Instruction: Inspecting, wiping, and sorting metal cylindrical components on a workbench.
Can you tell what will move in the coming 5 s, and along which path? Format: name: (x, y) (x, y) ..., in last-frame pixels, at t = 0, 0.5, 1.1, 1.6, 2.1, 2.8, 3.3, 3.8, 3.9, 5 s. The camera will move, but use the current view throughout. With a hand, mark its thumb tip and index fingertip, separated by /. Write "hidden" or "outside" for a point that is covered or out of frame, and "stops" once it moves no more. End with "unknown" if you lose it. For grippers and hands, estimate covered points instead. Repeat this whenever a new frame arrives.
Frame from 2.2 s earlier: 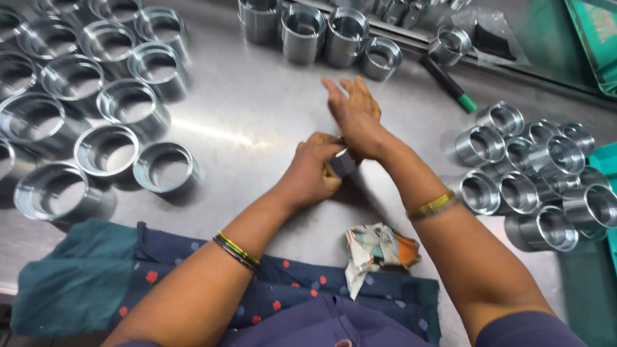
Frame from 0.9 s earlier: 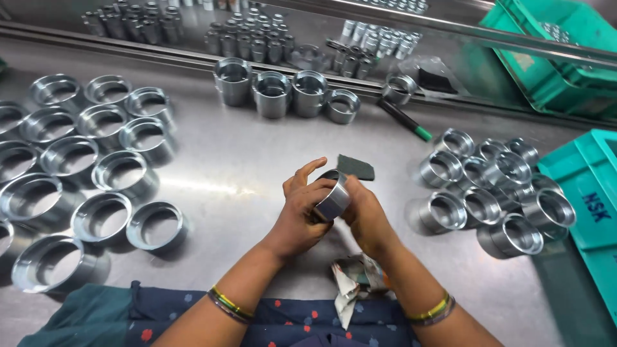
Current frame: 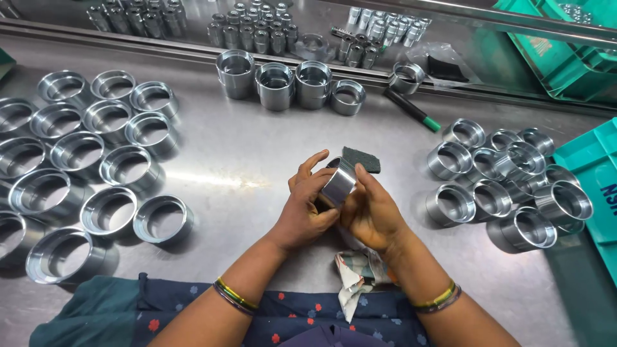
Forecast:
shiny steel ring: (338, 182) (314, 171) (320, 237) (511, 192) (513, 190) stops
shiny steel ring: hidden hidden hidden (270, 174) (320, 186) (345, 186) (340, 186) (321, 181) (291, 177) (322, 141)
patterned wiping rag: (360, 275) (360, 275) (360, 275) (360, 275) (360, 275) (360, 275) (360, 275) (360, 275) (360, 275) (345, 264)
left hand: (339, 213)/(343, 178) (289, 157)/(303, 168) (290, 170)/(293, 178) (272, 176)/(231, 149) (317, 198)/(313, 178) (335, 217)/(340, 188) (338, 213)/(339, 176) (338, 197)/(330, 156) (318, 184)/(314, 159) (335, 155)/(325, 150)
right hand: (353, 178)/(337, 162) (337, 178)/(322, 179) (344, 256)/(350, 239) (511, 208)/(522, 204) (358, 182)/(336, 181) (351, 185)/(336, 180) (357, 173)/(335, 176) (336, 208)/(344, 157) (347, 244)/(346, 194) (356, 256)/(348, 241)

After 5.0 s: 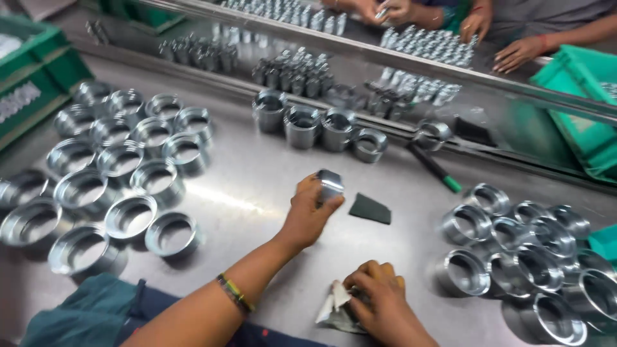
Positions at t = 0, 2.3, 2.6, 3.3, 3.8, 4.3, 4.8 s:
shiny steel ring: (533, 269) (533, 269) (533, 269) (533, 269) (533, 269) (520, 259) (511, 259)
shiny steel ring: (329, 186) (382, 138) stops
patterned wiping rag: (340, 308) (359, 299) stops
bunch of steel rings: hidden (538, 271) (538, 271) (538, 271) (538, 271) (509, 269) (513, 266)
right hand: (352, 303)/(346, 285) outside outside outside (529, 313)/(560, 275) (507, 301)/(516, 269) (481, 292)/(508, 279)

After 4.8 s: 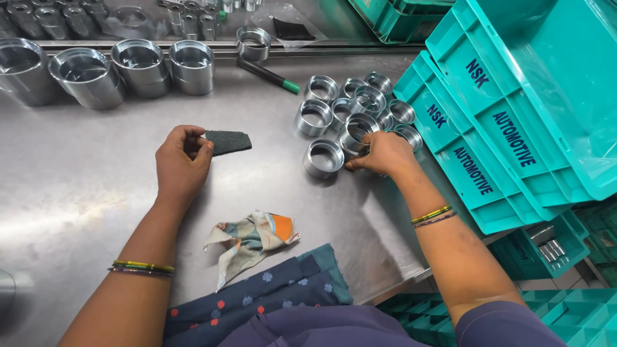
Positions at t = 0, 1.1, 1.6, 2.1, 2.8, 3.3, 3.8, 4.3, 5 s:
shiny steel ring: (360, 132) (611, 58) hidden hidden hidden hidden hidden hidden hidden
bunch of steel rings: (364, 138) (616, 84) (553, 118) hidden hidden hidden hidden (586, 137) hidden
bunch of steel rings: (321, 135) (321, 135) (321, 135) (321, 135) (320, 153) (320, 111) (322, 116) (352, 150) (578, 138)
right hand: (349, 170)/(364, 149) (596, 102)/(601, 85) (549, 136)/(540, 143) (446, 85)/(447, 67) (321, 181)/(319, 168) (329, 131)/(330, 110) (335, 136)/(322, 116) (355, 165)/(350, 153) (576, 144)/(573, 135)

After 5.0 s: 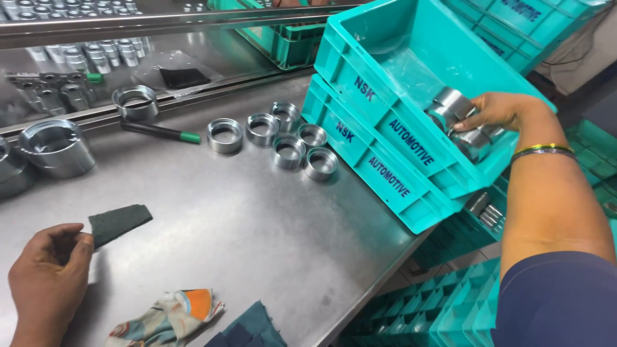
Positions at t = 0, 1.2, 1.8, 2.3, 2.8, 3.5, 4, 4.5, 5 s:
bunch of steel rings: (287, 140) (272, 155) (265, 123) (255, 203) (311, 186) (467, 117) (462, 118) stops
pair of steel rings: (225, 136) (225, 136) (225, 136) (225, 136) (225, 136) (225, 136) (225, 136) (225, 136) (236, 183)
left hand: (89, 238)/(80, 234) (83, 242)/(75, 234) (83, 244)/(75, 235) (93, 231)/(85, 224) (79, 234)/(73, 230) (75, 246)/(66, 246) (88, 238)/(77, 233) (92, 238)/(84, 229) (86, 239)/(78, 232)
right hand: (458, 127)/(456, 118) (267, 181)/(281, 166) (269, 142)/(266, 123) (271, 214)/(253, 209) (316, 202)/(309, 191) (471, 107)/(478, 96) (382, 70)/(375, 58) (254, 152)/(245, 124) (223, 203)/(241, 185)

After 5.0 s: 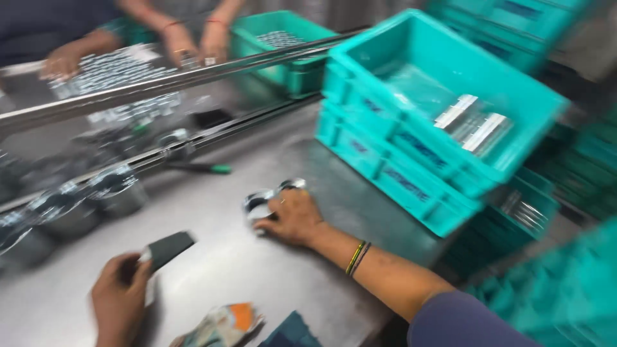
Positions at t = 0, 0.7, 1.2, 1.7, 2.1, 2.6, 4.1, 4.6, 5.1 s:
dark green abrasive pad: (170, 249) (170, 249) (170, 249) (170, 249) (167, 229) (185, 176) stops
pair of steel rings: (270, 202) (524, 90) hidden hidden hidden hidden hidden hidden hidden
shiny steel ring: hidden hidden hidden outside outside outside (136, 282) (140, 287) (138, 293)
left hand: (146, 262)/(138, 257) (135, 256)/(126, 256) (149, 264)/(144, 262) (29, 332)/outside outside outside (199, 280)/(183, 254) (207, 282)/(182, 250) (209, 281)/(182, 248)
right hand: (260, 221)/(275, 204) (512, 73)/(526, 82) unknown

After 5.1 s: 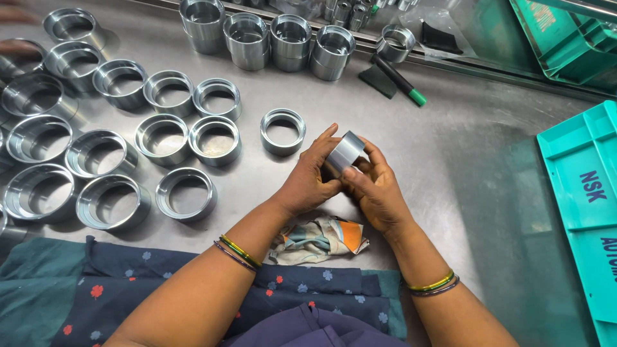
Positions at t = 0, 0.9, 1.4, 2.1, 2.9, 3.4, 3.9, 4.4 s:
patterned wiping rag: (318, 240) (299, 248) (301, 247) (330, 207) (359, 167) (374, 161) hidden hidden
shiny steel ring: (344, 153) (333, 152) (332, 155) (329, 158) (326, 161) (334, 159) (335, 167) (335, 176)
left hand: (346, 184)/(348, 140) (334, 176)/(342, 142) (331, 180)/(342, 139) (346, 184)/(343, 150) (335, 180)/(342, 148) (339, 177)/(345, 150) (341, 181)/(343, 155) (336, 178)/(345, 152)
right hand: (349, 171)/(351, 140) (317, 251)/(313, 226) (315, 243)/(321, 239) (323, 134)/(318, 137) (386, 132)/(373, 125) (372, 154)/(372, 152) (311, 132)/(310, 125) (322, 127)/(311, 128)

